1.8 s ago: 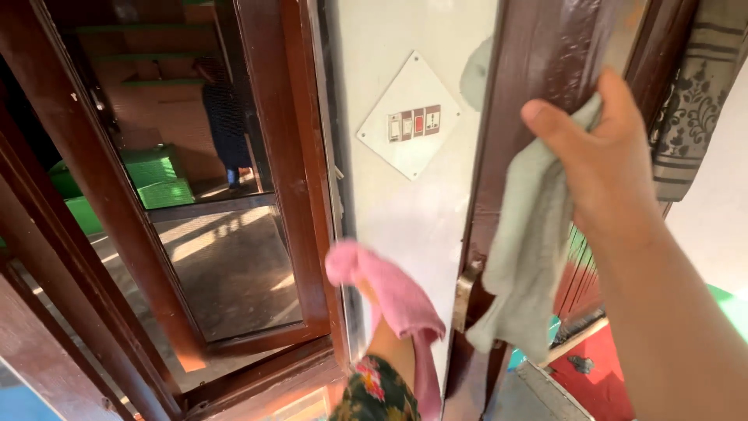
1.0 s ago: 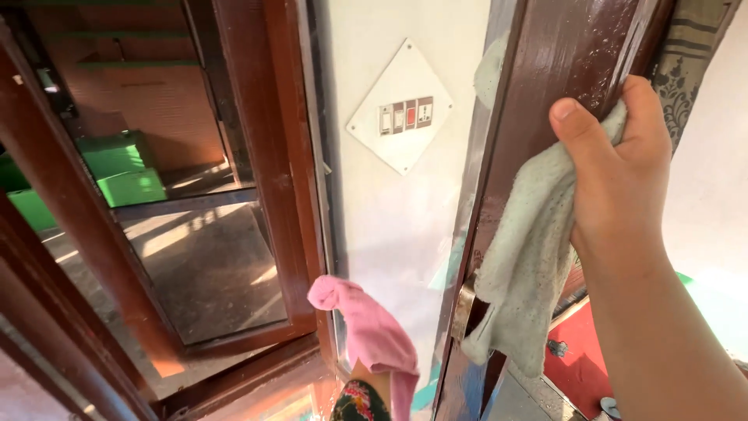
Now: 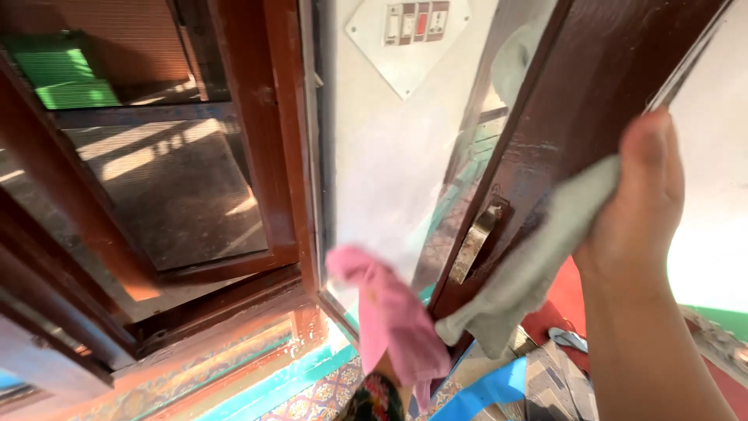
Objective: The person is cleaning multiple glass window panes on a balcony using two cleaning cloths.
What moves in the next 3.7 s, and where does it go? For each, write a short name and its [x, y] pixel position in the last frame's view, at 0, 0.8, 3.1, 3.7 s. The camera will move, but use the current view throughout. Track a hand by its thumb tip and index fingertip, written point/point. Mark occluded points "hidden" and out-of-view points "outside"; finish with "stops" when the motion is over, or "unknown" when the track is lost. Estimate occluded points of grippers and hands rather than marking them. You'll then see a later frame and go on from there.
pink cloth: [395, 316] [391, 322] [427, 384] [401, 375]
pale grey-green cloth: [532, 260] [541, 294] hidden [539, 303]
brown wooden window sash with glass pane: [450, 129] [438, 135] hidden [445, 176]
left hand: [416, 192]/[396, 179] [441, 207]/[394, 183] [420, 359]/[409, 353] [418, 293]/[413, 292]
right hand: [648, 118]/[617, 107] [606, 173]/[578, 168] unknown

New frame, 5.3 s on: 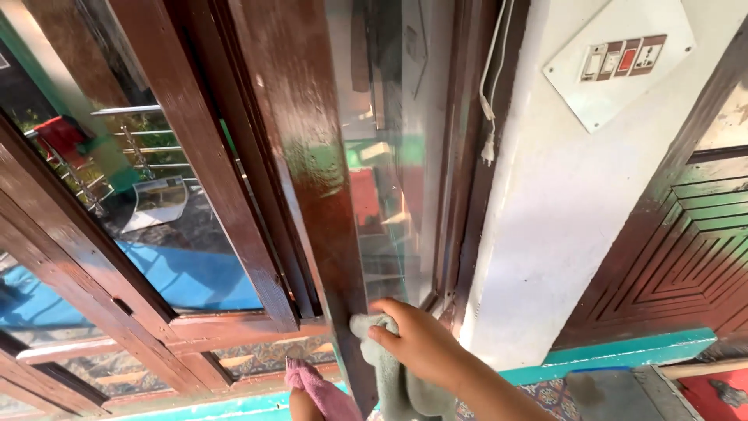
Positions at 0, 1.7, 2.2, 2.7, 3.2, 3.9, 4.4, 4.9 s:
pink cloth: hidden [254, 132] [237, 109] [235, 153] [236, 140] [236, 143] [240, 137] [245, 140]
pale grey-green cloth: [397, 374] [386, 80] [389, 66] [393, 53] [336, 113] [274, 36] outside outside
brown wooden window sash with glass pane: [374, 164] [311, 87] stops
right hand: [369, 332]/[374, 311] [354, 81]/[365, 29] unknown

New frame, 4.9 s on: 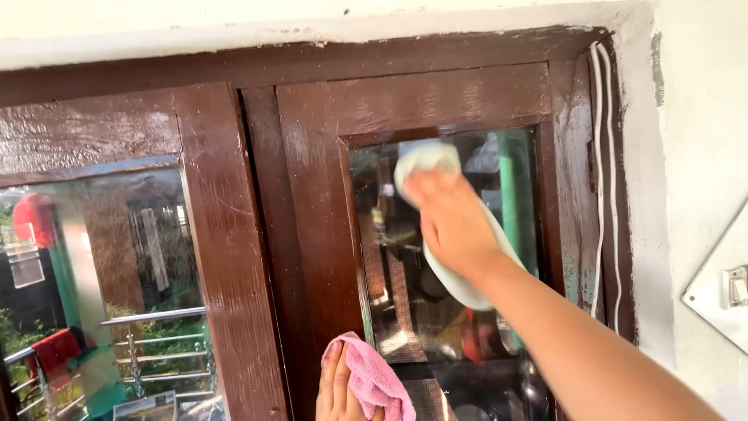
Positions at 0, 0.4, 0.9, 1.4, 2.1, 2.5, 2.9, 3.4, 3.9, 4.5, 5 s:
pink cloth: [374, 380] [382, 416] outside outside outside outside outside stops
pale grey-green cloth: [450, 222] [429, 307] outside outside outside outside [510, 359] outside outside outside outside
left hand: [379, 381]/[354, 348] [388, 410]/[356, 365] [385, 411]/[360, 382] [398, 401]/[371, 374] [406, 398]/[392, 373] [398, 399]/[387, 376] [399, 403]/[381, 377] [404, 398]/[378, 374] [401, 401]/[382, 375] [405, 397]/[379, 371] [407, 402]/[377, 372]
right hand: [426, 234]/[398, 210] [400, 305]/[383, 270] outside [536, 411]/[561, 388] outside outside [487, 368]/[494, 339] outside outside outside outside

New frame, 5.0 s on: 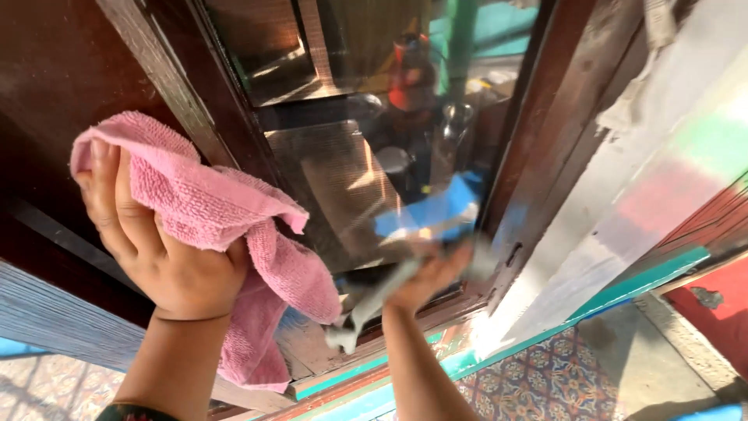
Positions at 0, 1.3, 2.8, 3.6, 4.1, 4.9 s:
pink cloth: [234, 228] [223, 237] outside outside outside outside
pale grey-green cloth: [403, 281] outside outside outside outside outside
left hand: [243, 191]/[166, 153] [212, 219]/[161, 181] unknown
right hand: [412, 247]/[432, 239] [320, 8]/outside unknown

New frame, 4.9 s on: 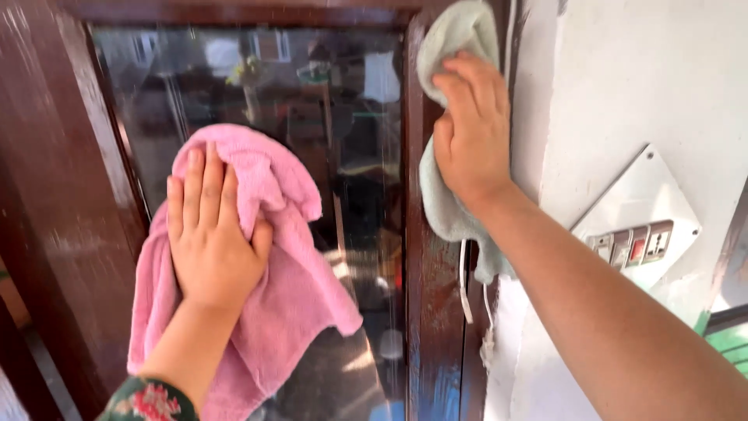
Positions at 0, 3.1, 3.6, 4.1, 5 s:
pink cloth: [257, 269] [354, 310] [293, 233] [333, 391] outside
pale grey-green cloth: [458, 140] hidden hidden outside outside
left hand: [260, 218]/[228, 164] [384, 287]/[387, 240] [317, 189]/[305, 143] [361, 380]/[378, 322] outside

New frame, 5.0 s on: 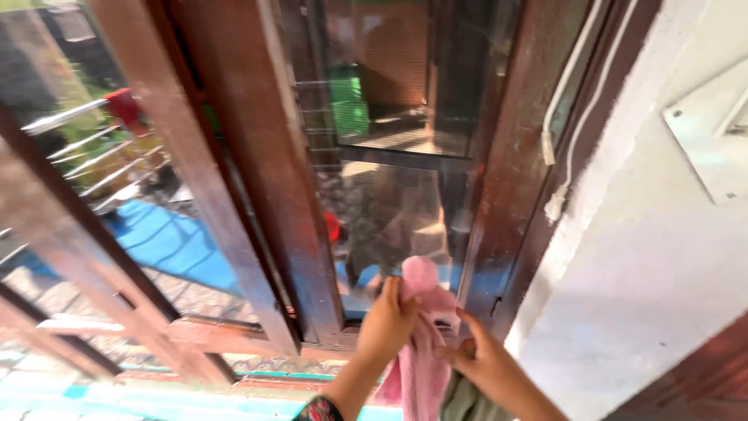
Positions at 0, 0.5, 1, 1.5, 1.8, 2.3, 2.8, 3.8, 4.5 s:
pink cloth: [421, 333] [413, 257] [457, 148] [478, 63] [415, 153] [370, 201] [406, 338] [368, 348] [384, 342]
pale grey-green cloth: [470, 395] [403, 335] [252, 254] [205, 109] [209, 120] [222, 146] [218, 146] [222, 159] [228, 166]
left hand: [415, 297]/[401, 280] [415, 365]/[387, 294] [240, 242]/[222, 216] [252, 87]/[210, 26] [256, 85]/[214, 51] [262, 138]/[247, 112] [253, 137]/[243, 115] [259, 146]/[252, 133] [267, 155]/[267, 138]
right hand: [444, 350]/[456, 318] [421, 276]/[413, 267] [469, 88]/[495, 70] [389, 8]/outside [327, 136]/[307, 92] [314, 180]/[302, 156] [359, 335]/[346, 320] [380, 333]/[377, 313] [444, 313]/[466, 320]

